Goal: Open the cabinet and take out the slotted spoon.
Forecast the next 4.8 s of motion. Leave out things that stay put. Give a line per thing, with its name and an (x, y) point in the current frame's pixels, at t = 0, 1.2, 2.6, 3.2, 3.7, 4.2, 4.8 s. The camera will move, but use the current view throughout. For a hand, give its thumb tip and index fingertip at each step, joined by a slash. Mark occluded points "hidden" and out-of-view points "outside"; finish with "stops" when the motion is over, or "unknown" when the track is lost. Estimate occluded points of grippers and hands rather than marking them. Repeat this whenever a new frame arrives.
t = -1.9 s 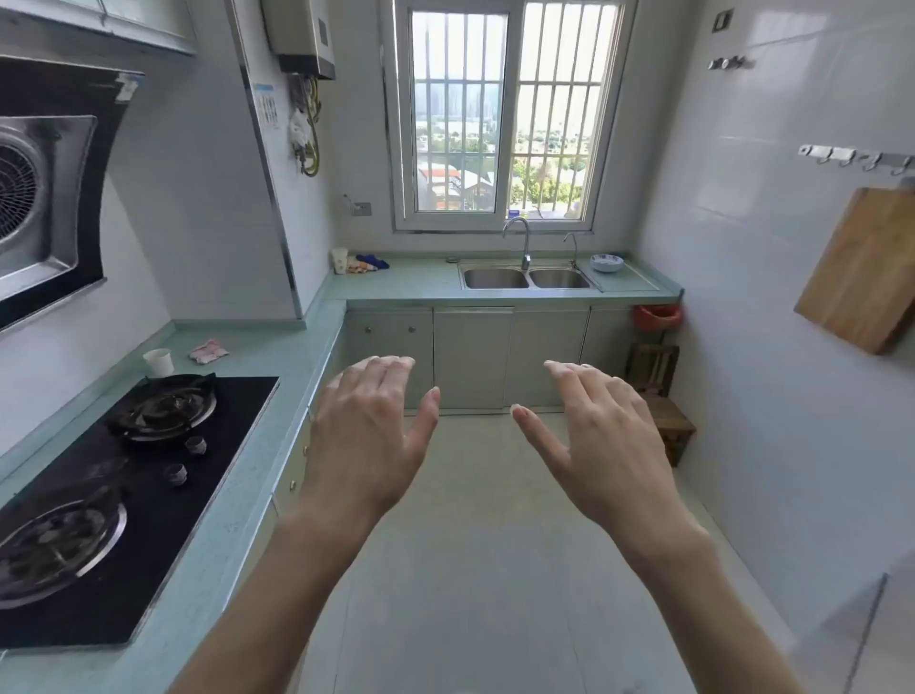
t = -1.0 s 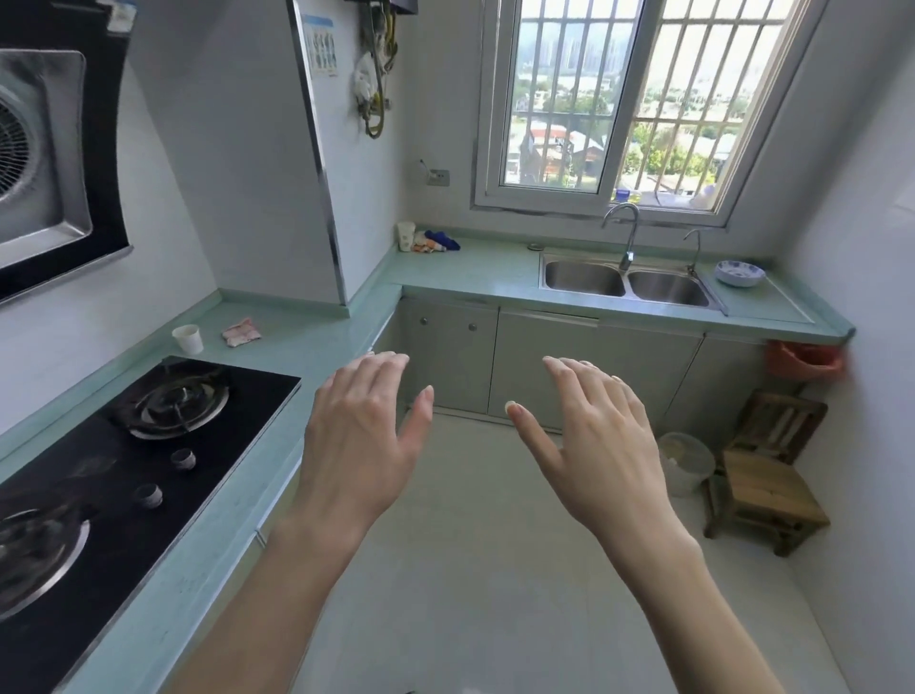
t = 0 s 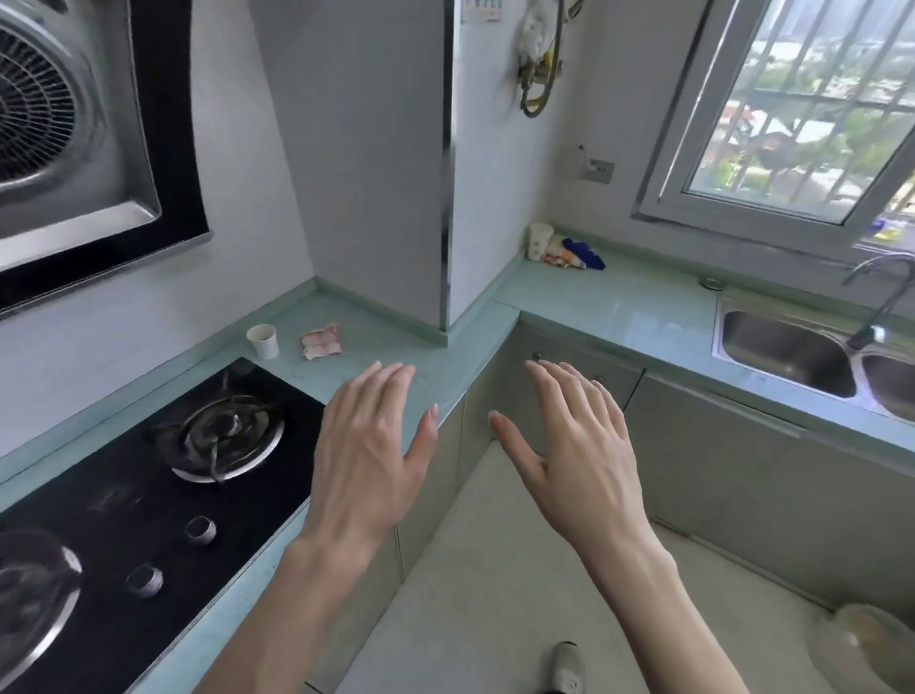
grey-green cabinet door: hidden (375, 549) (375, 549) (375, 549) (349, 598) (345, 624) (366, 627)
left hand: (429, 407)/(405, 370) (375, 473)/(345, 468) (343, 570)/(331, 571) (327, 597)/(312, 585) (286, 679)/(261, 676) outside/(227, 692) outside
right hand: (503, 413)/(537, 371) (431, 429)/(423, 401) (372, 526)/(368, 522) (362, 534)/(359, 532) (340, 562)/(336, 557) (341, 565)/(344, 566) (372, 568)/(377, 579)

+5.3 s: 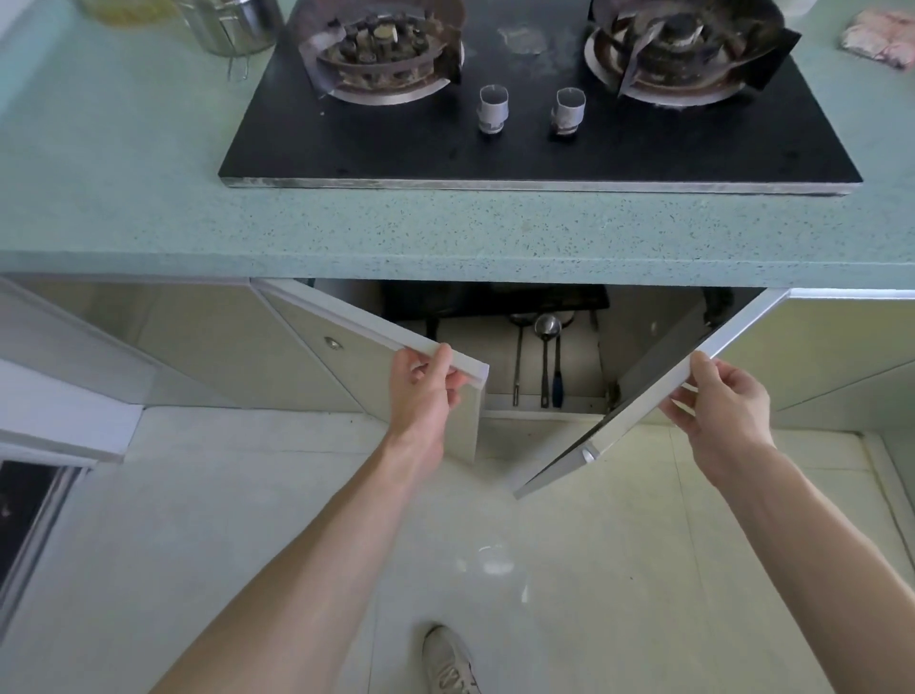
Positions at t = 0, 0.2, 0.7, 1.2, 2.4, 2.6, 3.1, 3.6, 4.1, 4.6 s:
grey-green cabinet door: (636, 405) (653, 426) (731, 465) (735, 473) (732, 446) stops
grey-green cabinet door: (372, 368) (363, 380) (349, 403) (327, 408) (234, 423) stops
left hand: (446, 349)/(436, 363) (433, 383)/(424, 399) (385, 430)/(380, 447) (332, 460)/(328, 478) (277, 518)/(255, 469) (323, 510)/(306, 458) (362, 467)/(345, 420) (429, 397)/(410, 366) (464, 382)/(447, 357) (486, 385)/(474, 365)
right hand: (695, 353)/(691, 368) (717, 369)/(712, 385) (843, 413)/(831, 449) (826, 448)/(848, 442) (483, 520)/(518, 449) (455, 509)/(489, 445) (448, 455)/(486, 404) (505, 395)/(533, 362) (528, 376)/(552, 351) (532, 383)/(553, 363)

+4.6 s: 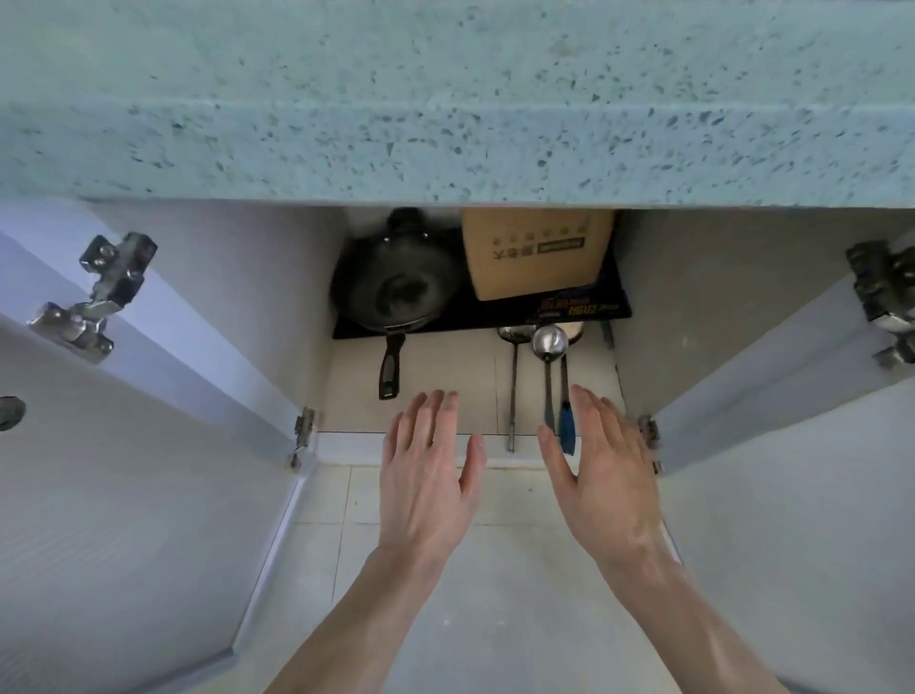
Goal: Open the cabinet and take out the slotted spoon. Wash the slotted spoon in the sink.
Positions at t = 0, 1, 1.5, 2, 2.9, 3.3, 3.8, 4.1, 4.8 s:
metal slotted spoon (spatula): (513, 381) (513, 381) (509, 387) (501, 420) (511, 508) outside hidden hidden hidden
left hand: (470, 434)/(450, 399) (509, 426)/(503, 434) (508, 435)/(509, 436) (506, 473)/(501, 465) (499, 615)/(497, 622) outside unknown
right hand: (548, 430)/(579, 395) (524, 414)/(523, 407) (516, 426)/(508, 431) (502, 406)/(496, 414) (513, 484)/(508, 489) (595, 598)/(574, 609) unknown

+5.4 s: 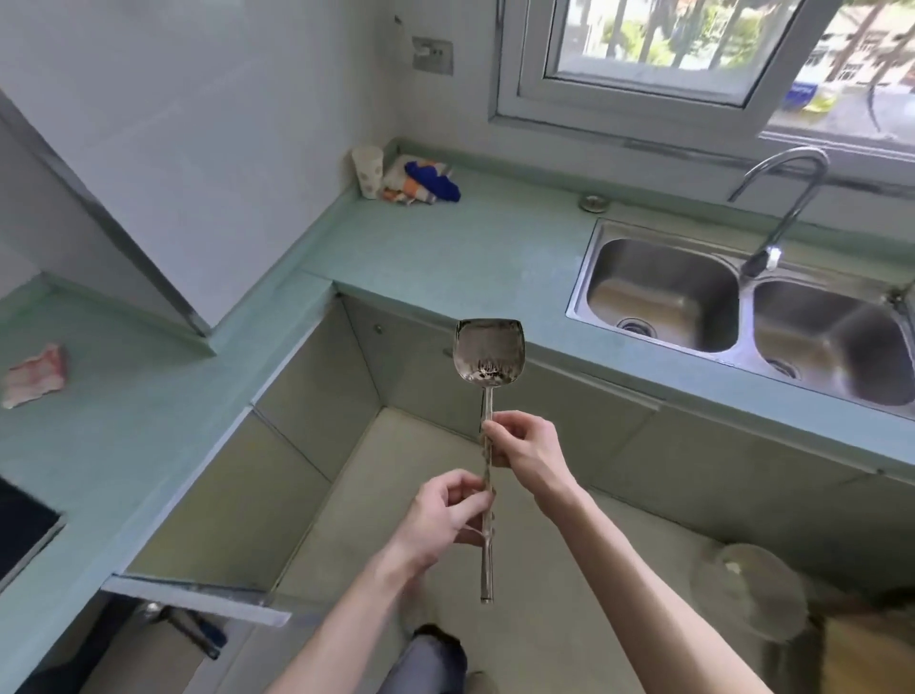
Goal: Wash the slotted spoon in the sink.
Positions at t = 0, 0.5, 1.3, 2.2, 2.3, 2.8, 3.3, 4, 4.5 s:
metal slotted spoon (spatula): (488, 446) (533, 337) (619, 281) (700, 270) (703, 267) (708, 263) (715, 263) (706, 273) (714, 278)
left hand: (488, 495)/(487, 498) (527, 369)/(523, 369) (613, 299)/(610, 299) (703, 286)/(696, 287) (706, 283)/(700, 283) (712, 277)/(707, 279) (718, 277)/(712, 280) (713, 283)/(703, 288) (703, 275)/(706, 281)
right hand: (488, 427)/(485, 432) (537, 324)/(533, 331) (623, 271)/(619, 276) (706, 262)/(696, 270) (725, 265)/(715, 276) (768, 258)/(757, 266) (769, 257)/(757, 264) (745, 265)/(730, 279) (703, 268)/(698, 270)

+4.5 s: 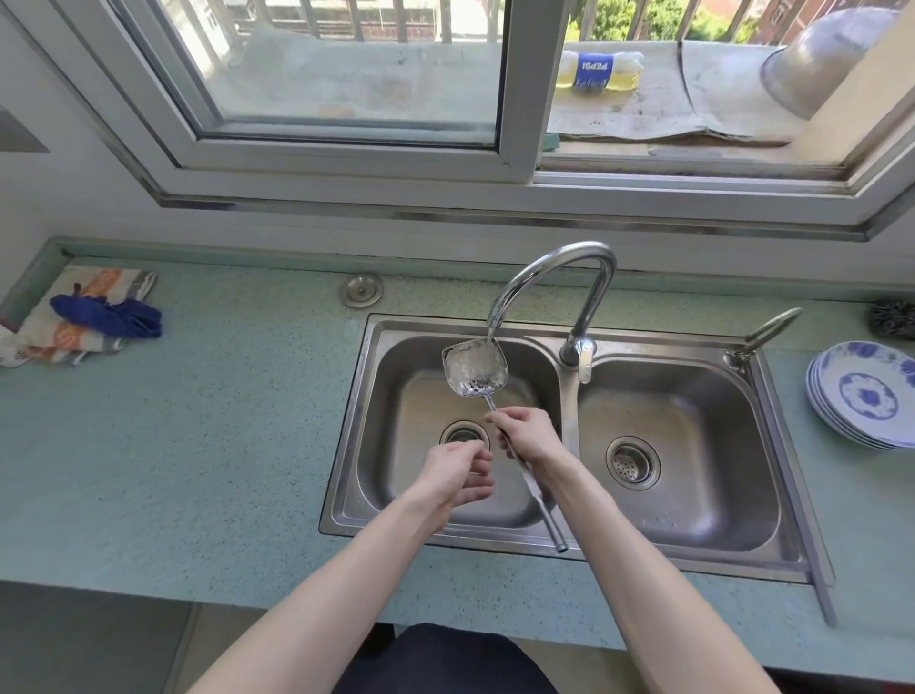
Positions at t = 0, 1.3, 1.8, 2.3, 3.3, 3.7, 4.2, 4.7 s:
metal slotted spoon (spatula): (506, 435) (508, 395) (527, 392) (539, 410) (520, 418) (519, 411) (519, 397) (518, 408)
left hand: (484, 449)/(490, 459) (502, 385)/(507, 385) (511, 381)/(513, 379) (521, 400)/(524, 401) (478, 429)/(499, 381) (483, 420)/(501, 361) (473, 379)/(495, 325) (455, 377)/(485, 329)
right hand: (490, 421)/(484, 426) (554, 434)/(556, 471) (577, 430)/(581, 464) (595, 440)/(607, 472) (571, 458)/(585, 494) (568, 453)/(576, 490) (565, 449)/(564, 485) (561, 454)/(560, 487)

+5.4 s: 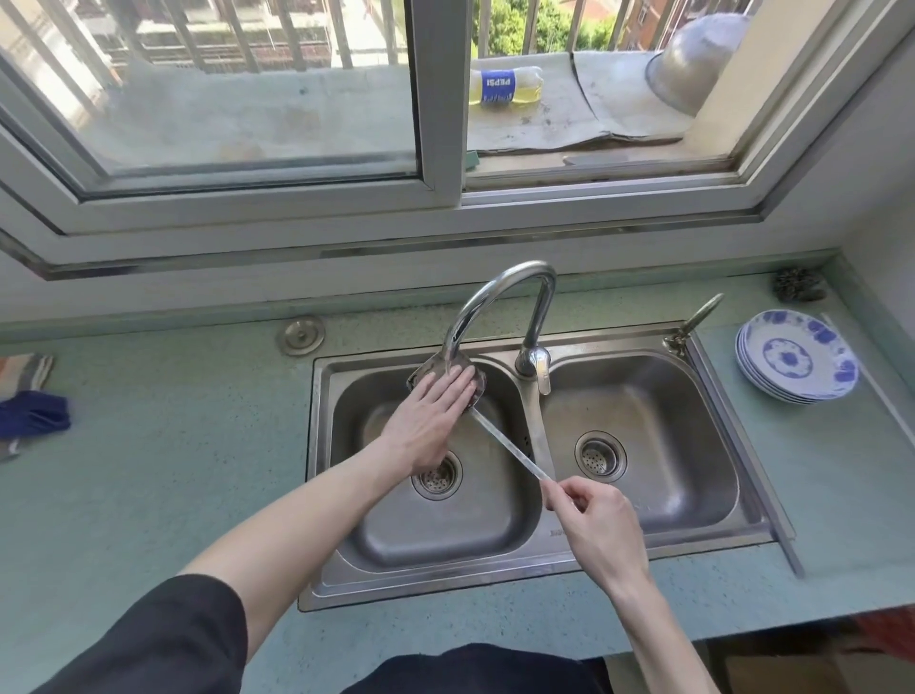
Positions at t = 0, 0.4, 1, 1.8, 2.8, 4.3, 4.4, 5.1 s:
metal slotted spoon (spatula): (496, 434) (492, 438) (495, 421) (492, 422) (494, 439) (500, 416) (503, 415) (511, 413)
left hand: (440, 442)/(468, 379) (424, 431)/(453, 376) (432, 423)/(441, 367) (424, 413)/(428, 363) (488, 426)/(490, 429) (429, 369)/(438, 375) (430, 372)/(442, 373) (444, 384)/(444, 382)
right hand: (545, 478)/(551, 512) (545, 482)/(549, 514) (543, 464)/(543, 497) (536, 460)/(538, 493) (537, 483)/(534, 489) (563, 464)/(558, 474) (566, 464)/(555, 483) (593, 458)/(585, 489)

